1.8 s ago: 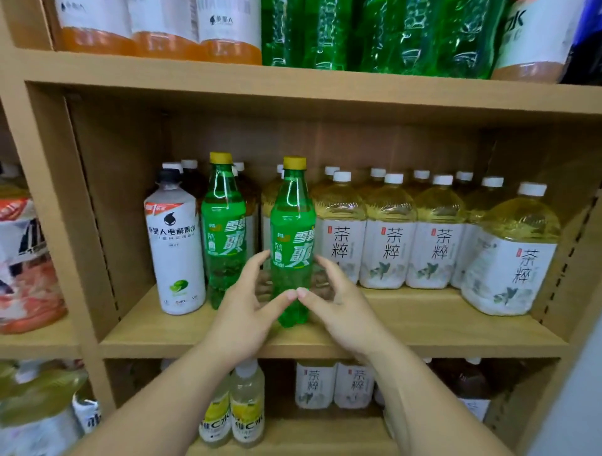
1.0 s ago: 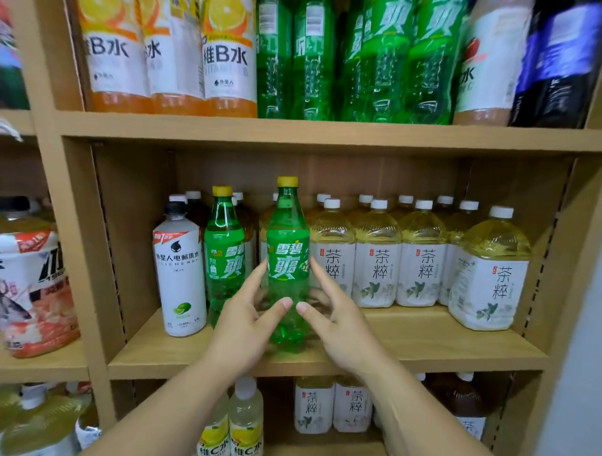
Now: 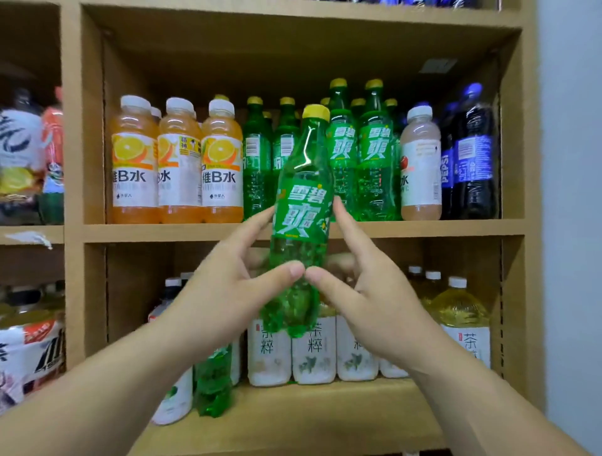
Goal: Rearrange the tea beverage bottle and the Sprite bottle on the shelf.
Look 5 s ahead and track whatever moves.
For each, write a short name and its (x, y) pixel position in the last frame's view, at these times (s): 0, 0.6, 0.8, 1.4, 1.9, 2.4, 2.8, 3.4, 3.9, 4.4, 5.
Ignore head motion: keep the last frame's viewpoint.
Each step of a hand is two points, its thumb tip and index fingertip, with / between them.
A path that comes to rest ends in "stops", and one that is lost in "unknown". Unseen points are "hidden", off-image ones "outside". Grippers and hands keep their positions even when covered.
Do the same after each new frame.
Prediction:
green Sprite bottle: (301, 224) (284, 147) (287, 158) (291, 158) (300, 151) stops
green Sprite bottle: (214, 376) (214, 376) (214, 376) (214, 376) (214, 376) (209, 341) (215, 341) (224, 316) (240, 169) (258, 135) (265, 149)
left hand: (305, 267)/(289, 206) (295, 162)/(272, 131) (297, 167)/(269, 140) (300, 167)/(267, 140) (232, 233)/(233, 227) (203, 347)/(196, 317) (202, 354)/(199, 319) (242, 348)/(218, 293) (255, 205)/(253, 159) (265, 153)/(265, 115) (274, 184)/(257, 123)
right hand: (307, 267)/(336, 190) (335, 180)/(364, 138) (333, 193)/(358, 148) (335, 194)/(355, 150) (299, 234)/(306, 212) (212, 330)/(227, 308) (210, 338)/(220, 313) (216, 322)/(233, 285) (267, 196)/(273, 140) (261, 186)/(287, 125) (276, 199)/(289, 167)

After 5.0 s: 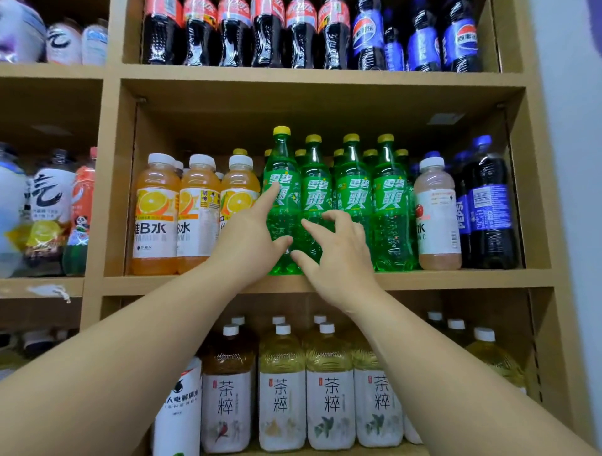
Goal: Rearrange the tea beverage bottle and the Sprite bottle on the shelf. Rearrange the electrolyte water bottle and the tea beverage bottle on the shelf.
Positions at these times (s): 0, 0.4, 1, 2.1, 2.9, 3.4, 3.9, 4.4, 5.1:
green Sprite bottle: (282, 200) (282, 202) (280, 221) (280, 221) hidden hidden hidden hidden hidden
white electrolyte water bottle with black cap: (179, 409) (179, 409) (179, 409) (173, 410) outside outside outside outside outside
left hand: (290, 234)/(274, 176) (293, 246)/(285, 194) (254, 259)/(259, 215) outside/(163, 410) outside outside outside outside outside
right hand: (293, 249)/(305, 216) (310, 250)/(311, 227) (308, 253)/(308, 232) (185, 446)/(199, 405) outside outside outside outside outside

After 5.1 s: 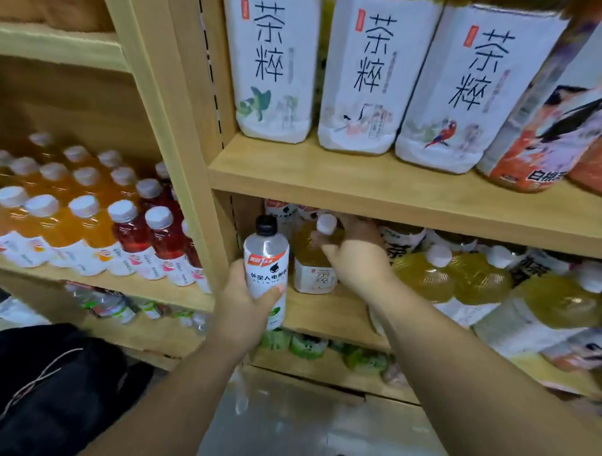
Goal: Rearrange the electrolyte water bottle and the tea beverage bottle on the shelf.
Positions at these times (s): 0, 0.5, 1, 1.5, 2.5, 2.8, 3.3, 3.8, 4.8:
white electrolyte water bottle with black cap: (266, 273) (276, 247) (277, 239) (276, 238) (276, 238) (276, 238) hidden hidden hidden
yellow tea bottle with crane label: (317, 256) (334, 291) (339, 292) (340, 290) (412, 358) (522, 420) outside outside outside
left hand: (282, 284)/(263, 267) (289, 262)/(272, 258) (283, 261)/(272, 279) (289, 270)/(295, 265) (421, 353)/(402, 323) (539, 422)/(514, 374) outside outside outside
right hand: (312, 234)/(328, 220) (336, 265)/(351, 256) (336, 277)/(354, 254) (334, 309)/(355, 255) (440, 351)/(452, 285) (573, 428)/(591, 353) outside outside outside

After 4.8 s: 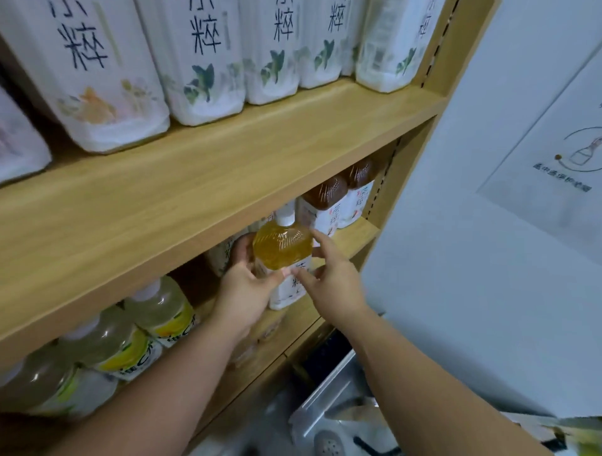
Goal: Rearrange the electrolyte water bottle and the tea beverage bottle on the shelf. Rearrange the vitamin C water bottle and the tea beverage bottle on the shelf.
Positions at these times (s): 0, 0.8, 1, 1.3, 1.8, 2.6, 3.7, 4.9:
yellow tea bottle with crane label: (283, 256) (288, 227) (290, 221) (292, 221) (292, 226) (292, 226) (292, 226) hidden
lemon vitamin C water bottle: (111, 343) (111, 343) (111, 343) (111, 343) (111, 343) (117, 353) (139, 353) hidden
lemon vitamin C water bottle: (162, 310) (162, 310) (162, 310) (162, 310) (162, 310) (161, 318) (185, 320) hidden
left hand: (292, 270)/(272, 235) (299, 237)/(282, 242) (298, 230)/(277, 231) (303, 228)/(278, 229) (286, 264)/(267, 254) (111, 342)/(86, 330) (150, 336)/(114, 329) unknown
right hand: (290, 268)/(308, 225) (301, 241)/(304, 239) (306, 234)/(310, 236) (312, 250)/(312, 240) (312, 234)/(307, 224) (142, 313)/(181, 303) (171, 317)/(184, 303) unknown

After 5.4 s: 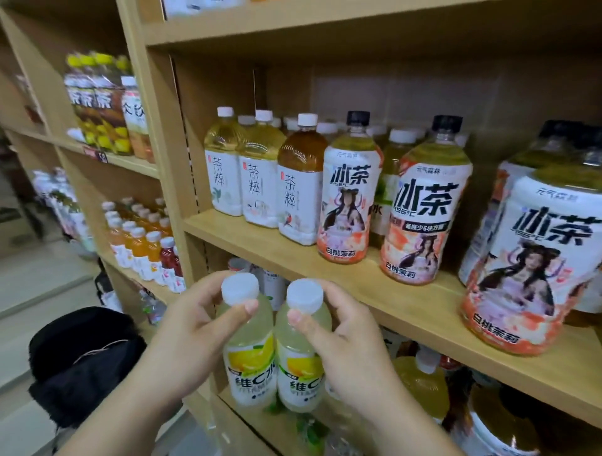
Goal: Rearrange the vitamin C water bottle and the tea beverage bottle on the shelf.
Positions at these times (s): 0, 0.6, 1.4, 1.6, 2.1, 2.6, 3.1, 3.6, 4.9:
lemon vitamin C water bottle: (248, 340) (203, 234) (224, 184) (227, 184) (235, 182) stops
lemon vitamin C water bottle: (303, 346) (279, 262) (268, 194) (274, 196) (272, 193) (280, 191) (280, 191) (280, 191) hidden
yellow tea bottle with green leaf label: (304, 344) (304, 344) (304, 344) (304, 344) (304, 344) (304, 344) (306, 343) (305, 345) outside
yellow tea bottle with green leaf label: (346, 363) (346, 363) (346, 363) (346, 363) (346, 363) (346, 363) (348, 359) (348, 364) outside
left hand: (254, 302)/(261, 289) (216, 184)/(220, 177) (230, 157)/(236, 139) (239, 206)/(221, 149) (245, 207)/(230, 160) (223, 238)/(210, 213) (296, 349)/(296, 310) (301, 354)/(302, 309) outside/(457, 440)
right hand: (289, 306)/(292, 281) (301, 214)/(301, 201) (256, 172)/(291, 144) (260, 188)/(299, 148) (256, 210)/(292, 169) (275, 242)/(309, 213) (351, 341)/(362, 357) (340, 332)/(357, 330) outside

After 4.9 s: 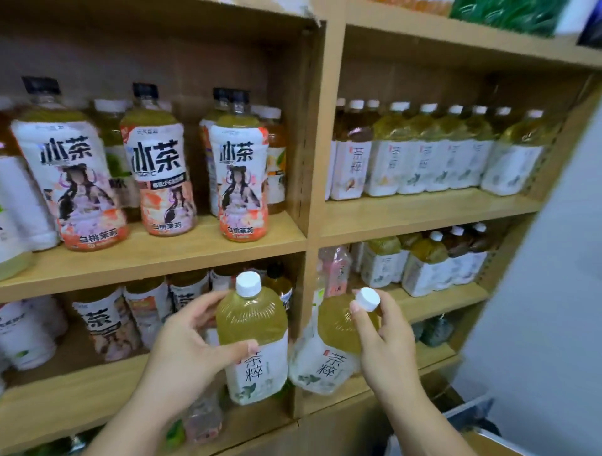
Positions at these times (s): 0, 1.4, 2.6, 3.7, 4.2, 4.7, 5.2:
yellow tea bottle with green leaf label: (252, 338) (434, 167) (433, 166) (433, 166) (449, 164) (463, 159) (461, 159)
yellow tea bottle with green leaf label: (337, 343) (529, 162) (494, 160) (494, 154) stops
left hand: (259, 355)/(241, 299) (455, 157)/(435, 138) (488, 183)/(478, 158) (453, 174)/(449, 168) (451, 186)/(440, 154) (465, 180)/(453, 149) (465, 180)/(455, 153)
right hand: (355, 301)/(353, 296) (554, 116)/(550, 125) (501, 180)/(504, 163) (467, 175)/(471, 161) (459, 182)/(470, 158) (475, 175)/(485, 155) (473, 179)/(483, 156)

